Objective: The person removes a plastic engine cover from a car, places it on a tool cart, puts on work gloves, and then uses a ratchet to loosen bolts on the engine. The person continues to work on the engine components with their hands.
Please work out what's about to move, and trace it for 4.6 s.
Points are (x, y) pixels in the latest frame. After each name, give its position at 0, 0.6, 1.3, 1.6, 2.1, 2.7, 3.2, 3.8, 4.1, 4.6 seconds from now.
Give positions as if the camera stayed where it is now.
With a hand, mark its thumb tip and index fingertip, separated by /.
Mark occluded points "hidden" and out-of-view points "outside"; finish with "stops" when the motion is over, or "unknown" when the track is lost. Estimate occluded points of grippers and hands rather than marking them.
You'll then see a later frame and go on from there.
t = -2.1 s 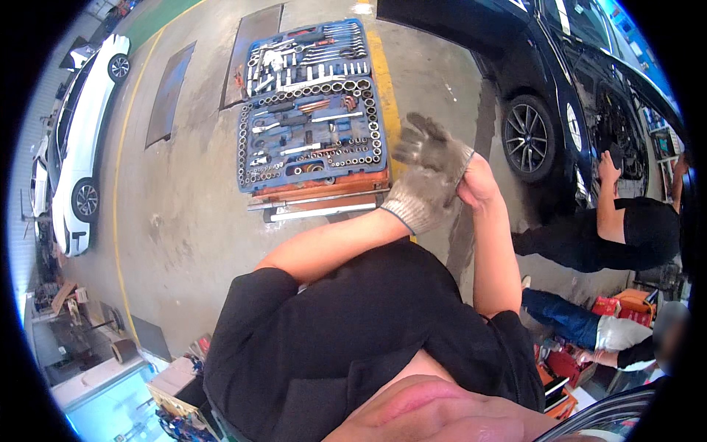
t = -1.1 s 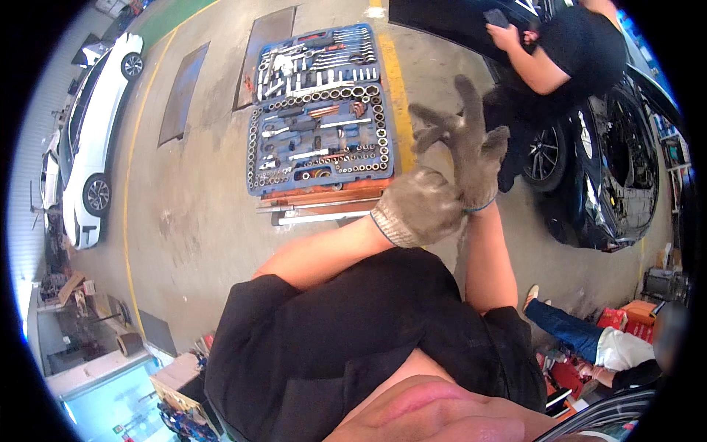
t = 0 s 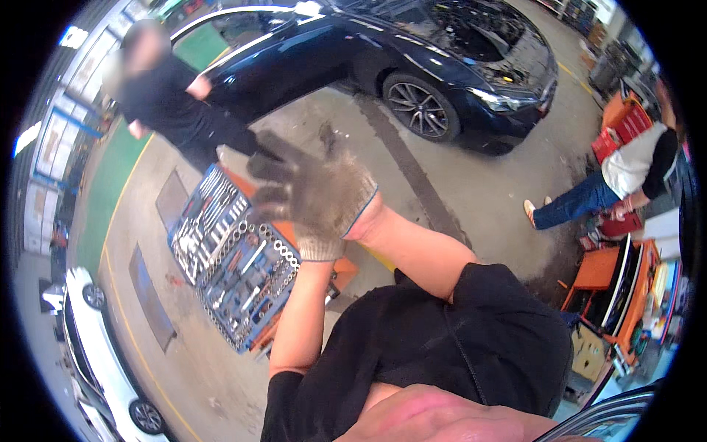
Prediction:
left hand: (345, 206)/(336, 178) (307, 190)/(270, 208) (371, 247)/(373, 242) (371, 224)/(376, 221) (400, 221)/(382, 219) (418, 223)/(407, 221) (364, 239)/(364, 239) (362, 254)/(363, 260) (334, 261)/(337, 264) (269, 320)/(265, 308)
right hand: (333, 131)/(267, 136) (363, 195)/(320, 220) (368, 240)/(313, 278) (355, 193)/(338, 170) (356, 178)/(361, 159) (382, 191)/(379, 156) (386, 205)/(385, 202) (371, 258)/(362, 248) (362, 255)/(354, 241) (364, 251)/(358, 240)

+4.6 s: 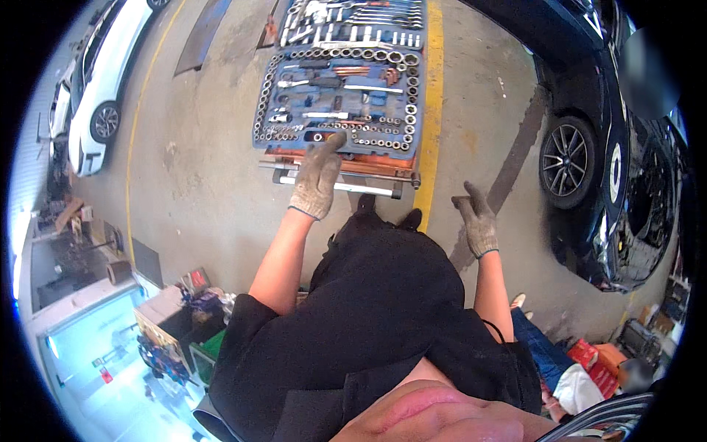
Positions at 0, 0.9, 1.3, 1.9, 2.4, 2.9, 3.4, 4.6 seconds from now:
chrome ratchet with black grip and extension bar: hidden (324, 16) (324, 16) outside outside (417, 131) (437, 168) (461, 204)
chrome socket: hidden (237, 14) (237, 14) (284, 35) (268, 7) (239, 42) (326, 71) (271, 55)
left hand: (334, 158)/(338, 139) (291, 93)/(292, 84) (289, 90)/(294, 83) (301, 84)/(305, 84) (287, 66)/(273, 51) (376, 126)/(373, 117) (342, 111)/(347, 103) (279, 67)/(275, 59)
right hand: (460, 201)/(463, 187) (392, 160)/(395, 153) (375, 148)/(379, 141) outside outside (399, 126)/(407, 109) (426, 143)/(433, 136) (481, 176)/(476, 176)

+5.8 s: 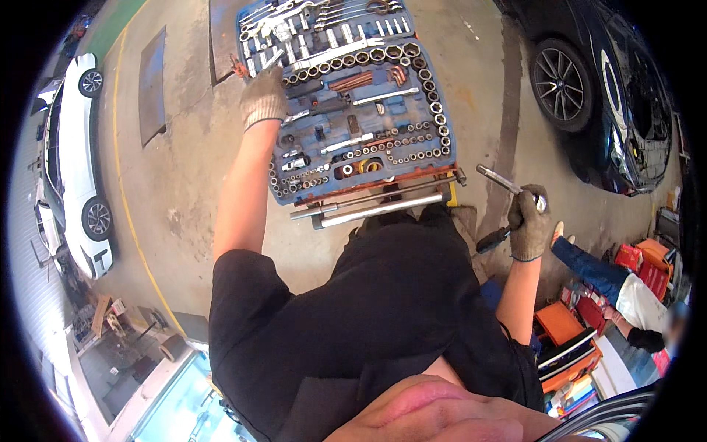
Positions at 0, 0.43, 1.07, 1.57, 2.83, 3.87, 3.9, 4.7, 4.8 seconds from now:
chrome ratchet with black grip and extension bar: (517, 221) (524, 230) (565, 228) (603, 254) (665, 232) (679, 186) (679, 182) hidden hidden
chrome deep socket: hidden (363, 41) (501, 127) (594, 198) (665, 219) (677, 176) (677, 172) hidden hidden
left hand: (277, 84)/(276, 71) (365, 62)/(373, 55) (498, 130)/(497, 108) (602, 200)/(591, 196) (663, 217)/(663, 217) (678, 182)/(678, 173) (677, 181)/(677, 171) (651, 157)/(648, 147) (651, 158)/(648, 148)
right hand: (523, 191)/(521, 191) (529, 203)/(527, 203) (562, 207)/(564, 207) (604, 235)/(606, 237) (668, 232)/(666, 220) (680, 198)/(680, 193) (680, 194)/(680, 189) unknown

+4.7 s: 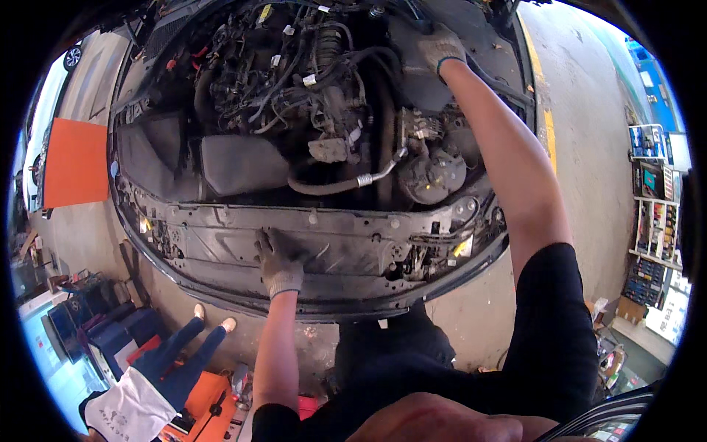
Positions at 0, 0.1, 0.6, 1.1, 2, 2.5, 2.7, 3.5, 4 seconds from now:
chrome ratchet with black grip and extension bar: (414, 13) (404, 11) (394, 13) (383, 16) (375, 26) (383, 15) (371, 9) outside hidden
left hand: (303, 255)/(269, 229) (302, 258)/(268, 232) (303, 261)/(267, 236) (307, 260)/(268, 235) (306, 261)/(267, 237) (334, 135)/(313, 108) (356, 42)/(342, 29) outside outside
right hand: (422, 47)/(429, 36) (400, 32)/(412, 27) (392, 25)/(409, 25) (375, 42)/(379, 40) (364, 32)/(377, 36) (365, 31)/(386, 16) (364, 24)/(364, 3) outside outside

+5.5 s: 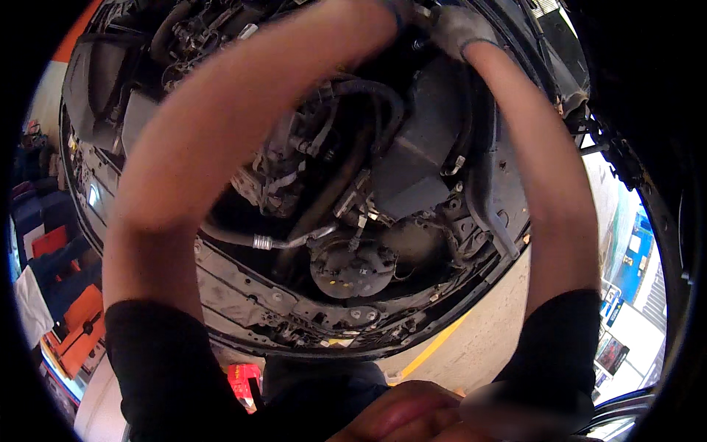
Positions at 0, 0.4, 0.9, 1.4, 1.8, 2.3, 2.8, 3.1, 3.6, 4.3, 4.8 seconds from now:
chrome ratchet with black grip and extension bar: (425, 13) (412, 7) hidden hidden hidden hidden outside outside (423, 10) (414, 38) (426, 62)
chrome deep socket: (418, 45) (406, 43) (418, 44) (415, 45) (413, 45) (399, 38) (414, 44) (414, 45) (413, 49) (398, 47) (384, 45)
left hand: (397, 16)/(394, 7) outside outside (417, 45)/(411, 33) outside outside (141, 202)/(120, 206) (143, 203)/(121, 203) stops
right hand: (432, 22)/(432, 22) (431, 15)/(440, 23) (441, 14)/(445, 19) (443, 36)/(445, 34) (439, 15)/(444, 12) (424, 15)/(434, 17) (430, 12)/(448, 9) (417, 7)/outside outside (371, 58)/(377, 33) (390, 103)/(392, 74)

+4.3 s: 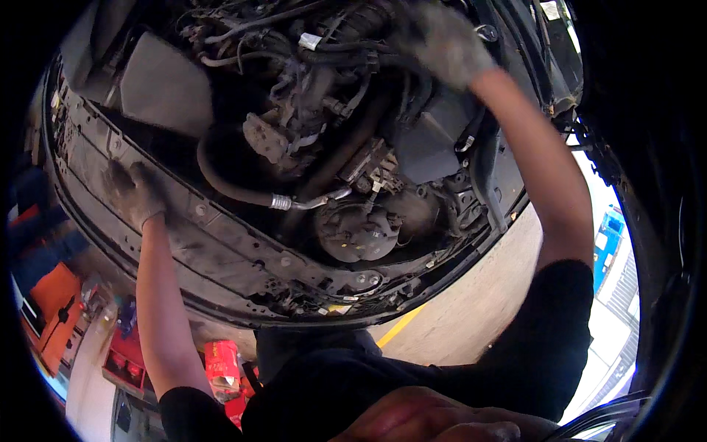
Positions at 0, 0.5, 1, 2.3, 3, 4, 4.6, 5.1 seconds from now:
chrome ratchet with black grip and extension bar: (458, 33) (468, 57) hidden (478, 31) (491, 5) (481, 4) (571, 49) (386, 346)
chrome deep socket: (441, 36) (434, 33) (446, 36) (444, 34) (452, 36) (448, 37) (474, 45) (304, 353)
left hand: (134, 163)/(115, 159) (139, 157)/(112, 156) (137, 156)/(112, 151) (138, 159)/(112, 154) (139, 157)/(114, 151) (137, 157)/(113, 152) (139, 155)/(115, 148) (188, 244)/(178, 225)
right hand: (416, 40)/(424, 19) (428, 84)/(434, 59) outside (472, 43)/(467, 26) (477, 27)/(481, 22) (467, 7)/(480, 2) (537, 41)/(551, 39) (361, 342)/(357, 330)

